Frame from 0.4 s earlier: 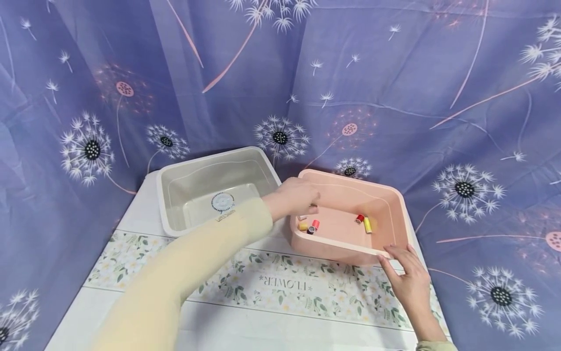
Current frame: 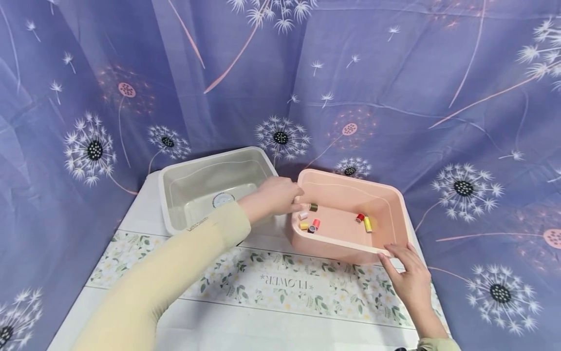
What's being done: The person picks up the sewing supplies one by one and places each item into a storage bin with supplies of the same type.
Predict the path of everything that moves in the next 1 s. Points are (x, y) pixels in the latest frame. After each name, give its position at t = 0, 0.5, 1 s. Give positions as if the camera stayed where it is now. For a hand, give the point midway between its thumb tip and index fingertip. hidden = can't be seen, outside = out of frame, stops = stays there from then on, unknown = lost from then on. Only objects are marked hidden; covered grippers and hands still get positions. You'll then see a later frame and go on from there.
left hand: (305, 203) (291, 210) (274, 218)

